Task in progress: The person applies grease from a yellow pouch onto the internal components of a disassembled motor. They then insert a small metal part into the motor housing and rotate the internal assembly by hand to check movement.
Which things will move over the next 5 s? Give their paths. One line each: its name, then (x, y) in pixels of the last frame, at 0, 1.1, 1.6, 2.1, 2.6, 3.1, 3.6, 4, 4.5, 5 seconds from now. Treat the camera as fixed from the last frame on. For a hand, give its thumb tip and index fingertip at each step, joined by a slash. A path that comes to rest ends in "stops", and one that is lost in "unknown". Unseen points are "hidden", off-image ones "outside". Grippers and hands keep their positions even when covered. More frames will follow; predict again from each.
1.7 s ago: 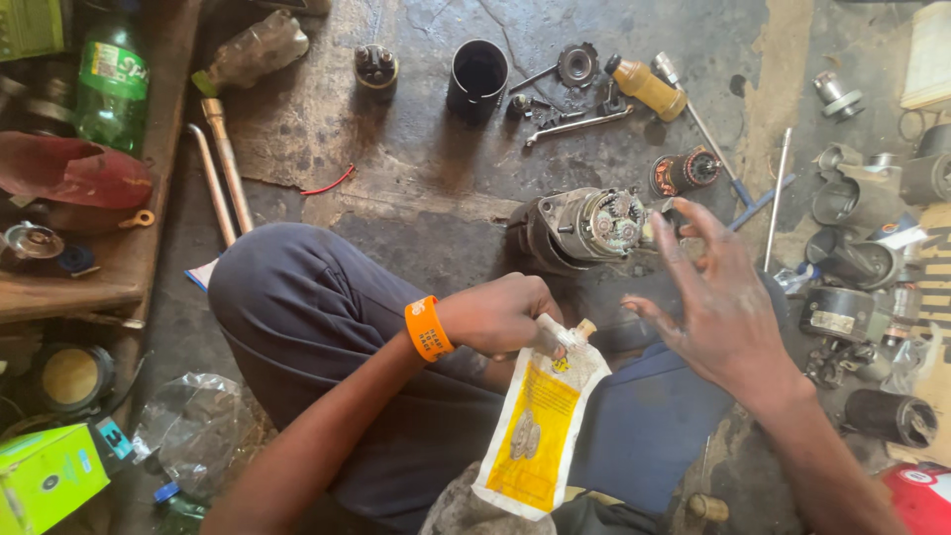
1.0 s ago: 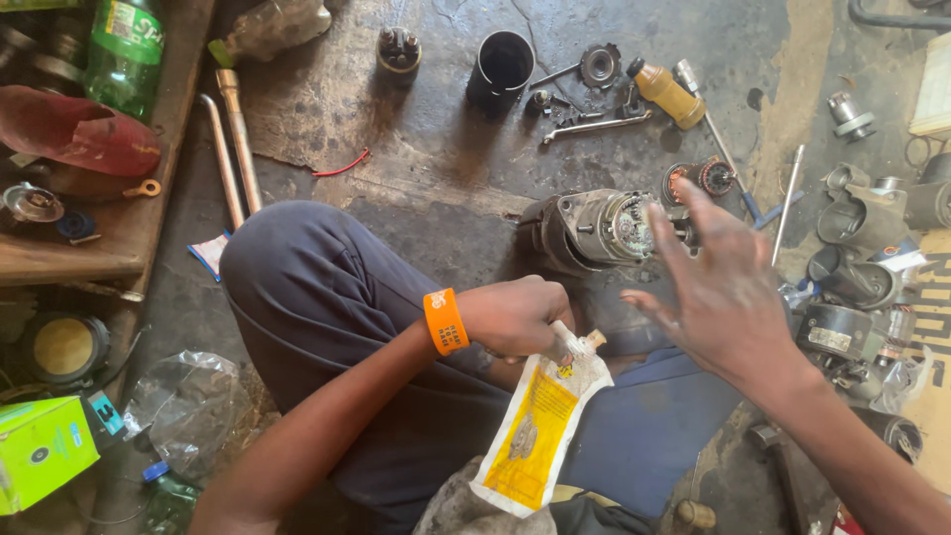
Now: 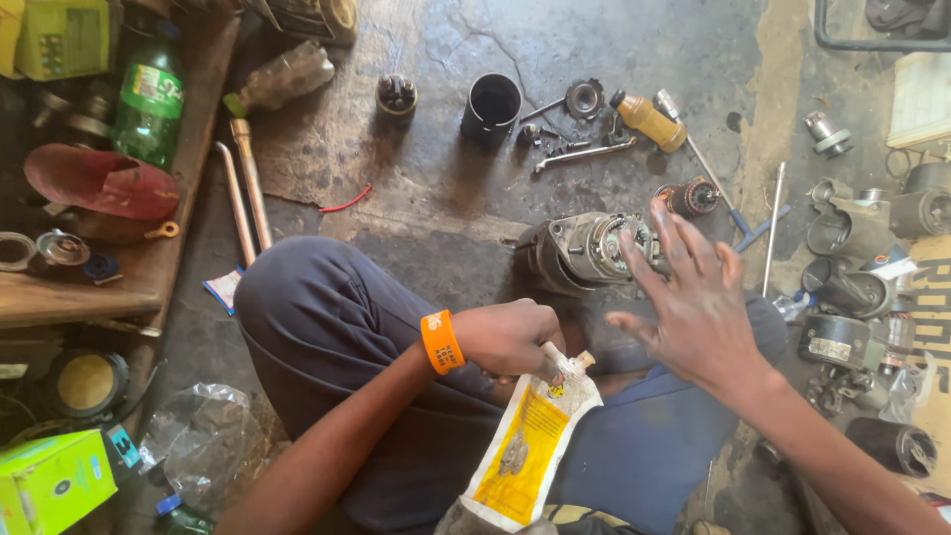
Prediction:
yellow and white grease pouch: (529, 441) (440, 258) (445, 249) (457, 251) (435, 240) stops
starter motor housing with gears: (594, 253) (594, 253) (594, 253) (594, 253) (594, 253) (594, 253) (594, 253) (611, 255) stops
round black cover plate: (584, 100) (584, 100) (584, 100) (583, 109) (532, 186) (522, 195) (513, 205) (506, 212) stops
small dark metal insert: hidden hidden hidden hidden hidden (553, 139) (677, 188) (622, 213) (625, 221) (631, 224)
left hand: (556, 380)/(544, 374) (464, 200)/(466, 185) (458, 189)/(449, 184) (473, 193)/(469, 195) (549, 146)/(550, 162) (519, 223)/(518, 215) (603, 211)/(594, 181) (596, 295)/(620, 196) (592, 295)/(620, 210) (595, 291)/(625, 211)
right hand: (610, 315)/(628, 237) (704, 262)/(711, 225) (614, 126)/(615, 73) (598, 99)/(590, 68) (593, 107)/(585, 90) (557, 158)/(551, 131) (690, 190)/(683, 176) (639, 222)/(631, 210) (644, 226)/(633, 215) (658, 237)/(656, 219)

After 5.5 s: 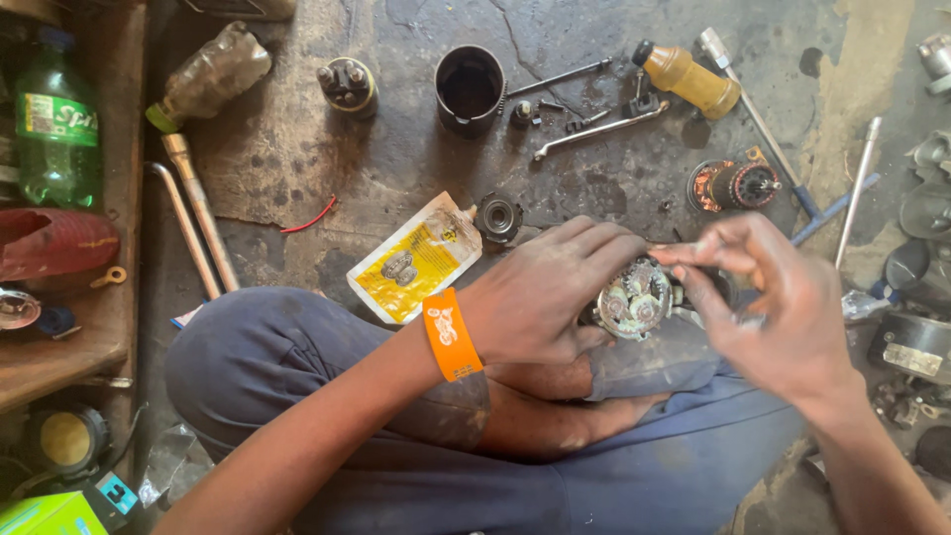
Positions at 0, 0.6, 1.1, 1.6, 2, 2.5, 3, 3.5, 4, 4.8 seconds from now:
starter motor housing with gears: (627, 296) (625, 296) (617, 306) (620, 297) (627, 302) (628, 304) (626, 311) (623, 319) (624, 330) (608, 315)
small dark metal insert: hidden hidden hidden hidden hidden hidden (541, 103) (754, 265) (732, 269) (693, 224)
left hand: (601, 345)/(640, 244) (598, 349)/(643, 241) (611, 349)/(651, 258) (620, 355)/(639, 240) (632, 359)/(648, 252) (636, 358)/(640, 264) (630, 366)/(647, 269) (636, 379)/(627, 273) (627, 362)/(639, 316) (620, 295)/(597, 278)
right hand: (688, 277)/(710, 255) (678, 267)/(717, 259) (704, 259)/(726, 262) (703, 245)/(719, 233) (715, 149)/(706, 137) (559, 124)/(553, 96) (554, 122)/(543, 89) (761, 276)/(764, 263) (735, 276)/(740, 275) (694, 232)/(692, 215)

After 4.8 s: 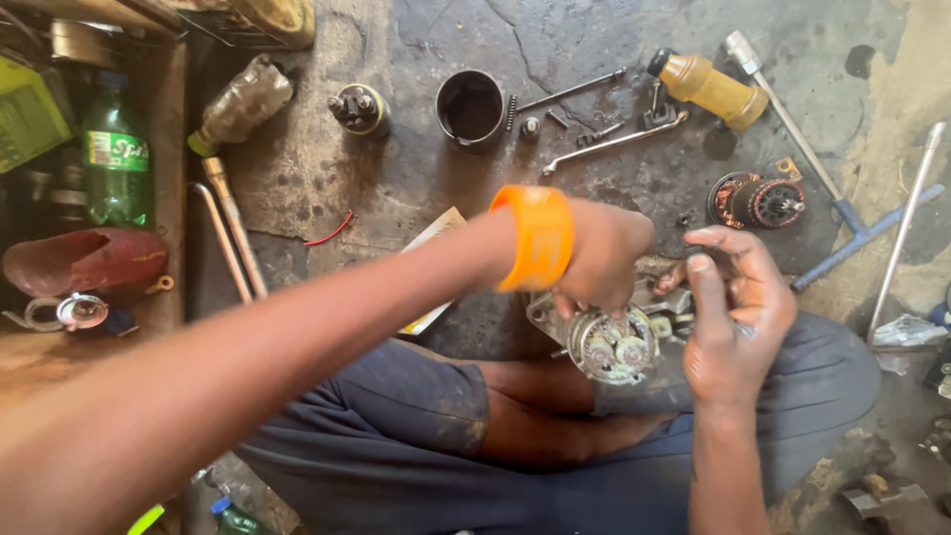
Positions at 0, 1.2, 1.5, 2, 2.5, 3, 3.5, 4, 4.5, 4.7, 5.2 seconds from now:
left hand: (614, 319)/(597, 299) (624, 321)/(634, 292) (616, 326)/(630, 293) (621, 311)/(630, 291) (594, 293)/(619, 293) (613, 303)/(631, 288) (617, 300)/(624, 291) (631, 420)/(645, 283) (611, 388)/(629, 296) (612, 387)/(615, 279) (620, 390)/(611, 290)

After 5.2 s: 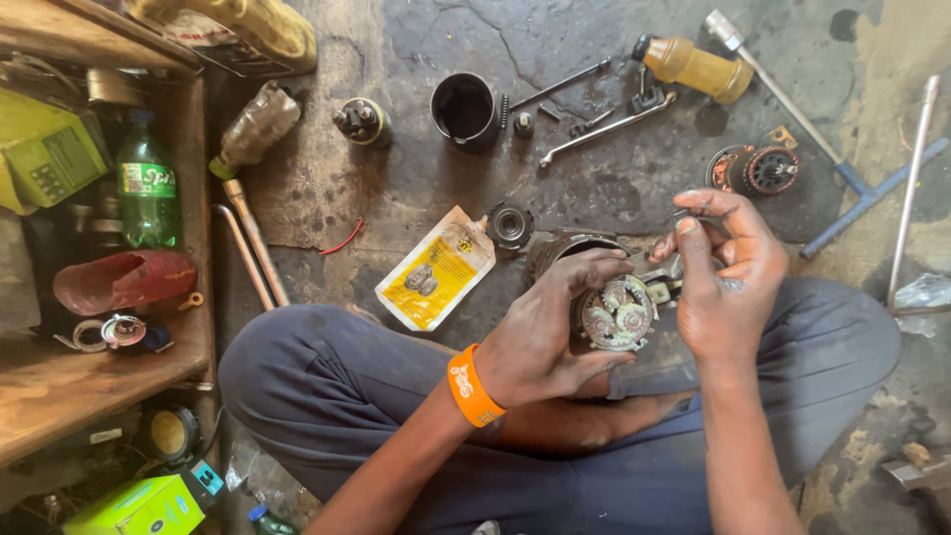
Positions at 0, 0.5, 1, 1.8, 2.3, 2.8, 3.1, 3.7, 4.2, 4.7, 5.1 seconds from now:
starter motor housing with gears: (608, 303) (607, 298) (622, 292) (626, 287) (623, 292) (629, 288) (623, 281) (611, 294) stops
small dark metal insert: (682, 214) (682, 208) (688, 314) (667, 308) (666, 313) hidden hidden hidden hidden hidden hidden
small dark metal insert: (578, 129) (578, 129) hidden hidden hidden hidden hidden (589, 117) (591, 231) (595, 407) (590, 350)
left hand: (629, 361)/(608, 261) (633, 357)/(608, 264) (638, 347)/(605, 238) (642, 337)/(627, 253) (641, 342)/(624, 251) (665, 332)/(631, 246) (679, 319)/(628, 243) (560, 373)/(478, 279) (620, 418)/(608, 380) (589, 407)/(586, 393) (582, 370)/(576, 339)
right hand: (682, 222)/(680, 208) (683, 215)/(678, 200) (706, 328)/(712, 307) (674, 326)/(679, 302) (672, 329)/(675, 307) (744, 348)/(718, 318) (709, 150)/(695, 125) (595, 125)/(581, 112) (758, 393)/(758, 380) (614, 424)/(607, 398) (608, 368)/(604, 343)

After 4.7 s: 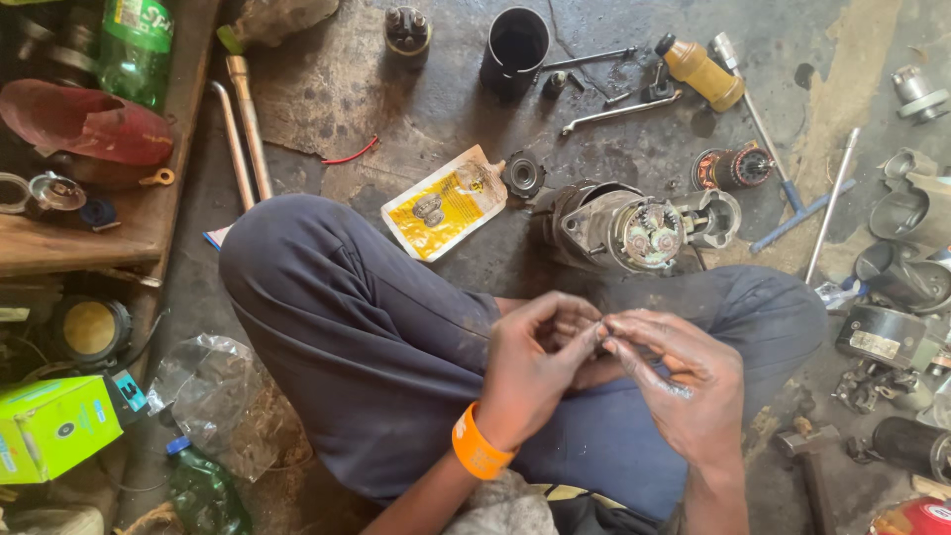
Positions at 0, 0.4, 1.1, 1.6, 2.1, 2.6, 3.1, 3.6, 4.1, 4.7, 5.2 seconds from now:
small dark metal insert: (603, 331) (613, 273) (601, 255) (616, 253) (615, 256) hidden hidden hidden hidden hidden hidden
left hand: (601, 328)/(599, 316) (602, 292)/(606, 259) (606, 282)/(613, 245) (643, 348)/(627, 250) (610, 272)/(602, 252) (657, 310)/(602, 252) (648, 269)/(617, 235) (590, 254)/(592, 233) (601, 265)/(597, 237) (607, 268)/(592, 223) (594, 264)/(600, 238)
right hand: (616, 349)/(617, 322) (625, 293)/(628, 267) (672, 307)/(674, 287) (706, 293)/(708, 275) (709, 266)/(707, 257) (690, 180)/(675, 189) (679, 194)/(674, 202) (681, 194)/(673, 203) (678, 200)/(671, 212) (680, 206)/(673, 221) (680, 204)/(673, 220)

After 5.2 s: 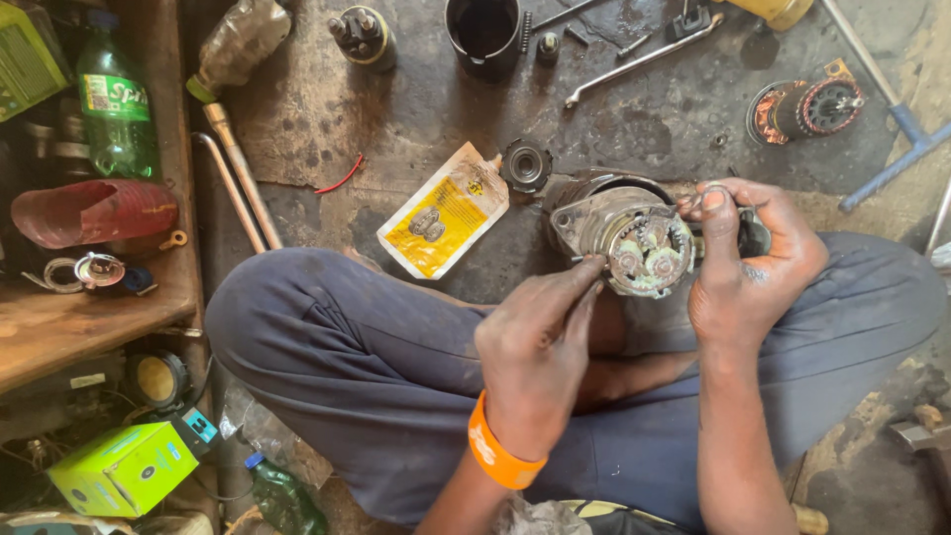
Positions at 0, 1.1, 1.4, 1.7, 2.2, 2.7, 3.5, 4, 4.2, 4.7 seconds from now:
crumpled grey rag: (544, 520) (544, 520) (544, 520) (544, 520) (544, 520) (544, 520) (544, 520) (544, 520) (544, 520) outside
left hand: (594, 287)/(595, 259) (650, 299)/(598, 250) (654, 299)/(602, 241) (642, 293)/(594, 235) (577, 230)/(571, 192) (558, 207)/(601, 186) (671, 273)/(669, 179) (651, 273)/(654, 191) (613, 304)/(597, 151) outside
right hand: (713, 186)/(708, 204) (722, 206)/(712, 213) (714, 218)/(708, 227) (694, 228)/(698, 230) (696, 229)/(699, 231) (702, 228)/(706, 228) (744, 229)/(704, 210) (847, 379)/(877, 297) outside outside/(681, 530)

